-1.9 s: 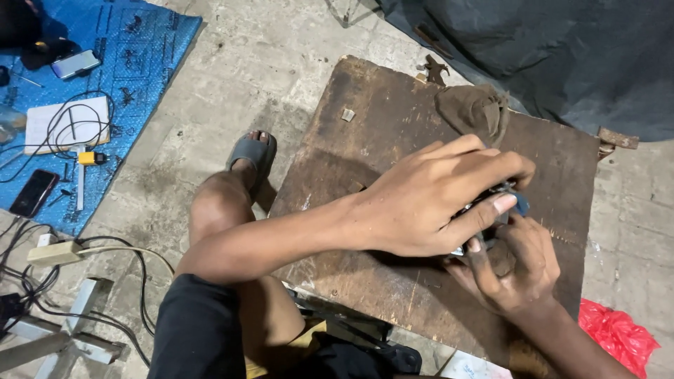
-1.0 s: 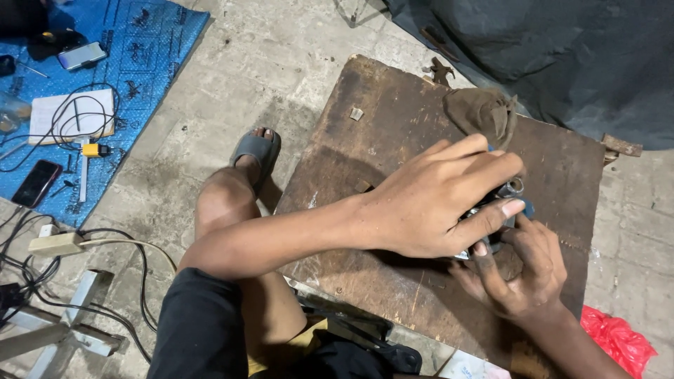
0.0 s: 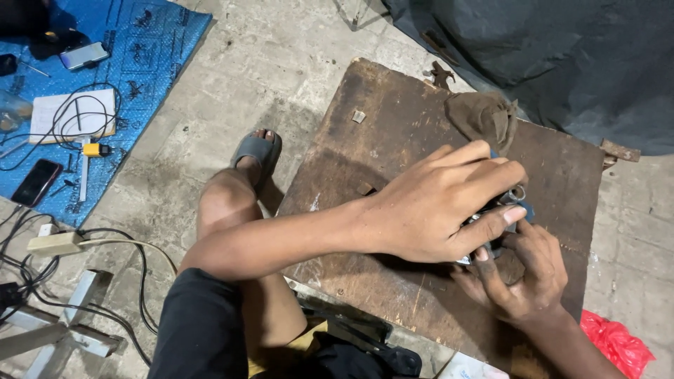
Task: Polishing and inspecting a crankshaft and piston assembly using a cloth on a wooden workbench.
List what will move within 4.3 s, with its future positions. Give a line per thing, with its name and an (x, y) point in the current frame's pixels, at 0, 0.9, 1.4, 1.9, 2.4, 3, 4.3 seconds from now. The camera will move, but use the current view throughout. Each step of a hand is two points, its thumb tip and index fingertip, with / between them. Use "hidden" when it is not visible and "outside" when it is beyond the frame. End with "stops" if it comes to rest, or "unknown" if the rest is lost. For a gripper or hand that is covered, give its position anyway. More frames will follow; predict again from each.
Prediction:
left hand: (516, 216)/(505, 195) (513, 220)/(504, 196) (522, 217)/(517, 198) (530, 220)/(516, 202) (526, 215)/(514, 202) (522, 212)/(511, 198) (518, 207)/(512, 193)
right hand: (455, 261)/(482, 253) (455, 258)/(481, 254) (457, 269)/(479, 260) (460, 267)/(478, 259) (461, 262)/(478, 257) (460, 261)/(482, 256) (495, 273)/(496, 260)

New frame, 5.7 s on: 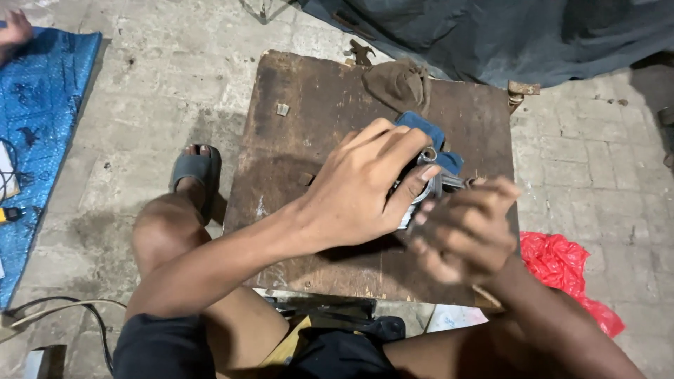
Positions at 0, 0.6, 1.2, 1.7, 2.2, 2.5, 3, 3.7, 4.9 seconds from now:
metal crankshaft assembly: (413, 193) (397, 189) stops
grey sandpaper strip: (451, 182) (443, 177) (442, 176) (442, 174) (442, 178) (443, 180) (441, 182) (442, 179) (434, 168)
left hand: (430, 169)/(424, 153) (424, 162)/(411, 148) (425, 161)/(409, 145) (422, 157)/(401, 148) (423, 156)/(402, 147) (425, 161)/(407, 148) (421, 160)/(406, 146) (427, 163)/(408, 151) (418, 151)/(403, 157)
right hand: (423, 235)/(425, 224) (420, 230)/(417, 218) (424, 226)/(424, 213) (422, 228)/(421, 212) (426, 229)/(422, 222) (418, 236)/(418, 228) (431, 221)/(430, 217) (434, 225)/(432, 220) (413, 220)/(428, 198)

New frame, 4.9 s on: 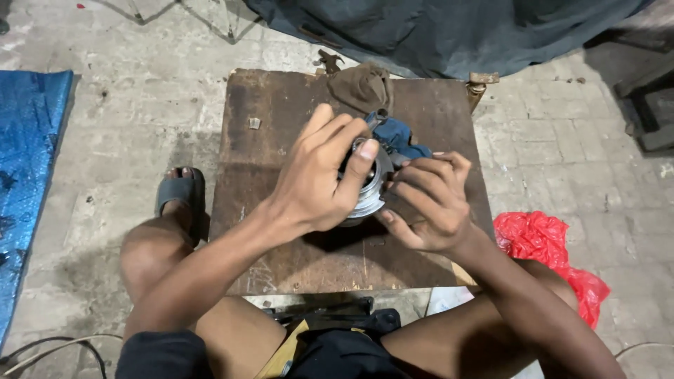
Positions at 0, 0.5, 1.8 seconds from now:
left hand: (369, 147)/(363, 154) (375, 149)/(355, 147) (384, 154)/(363, 142)

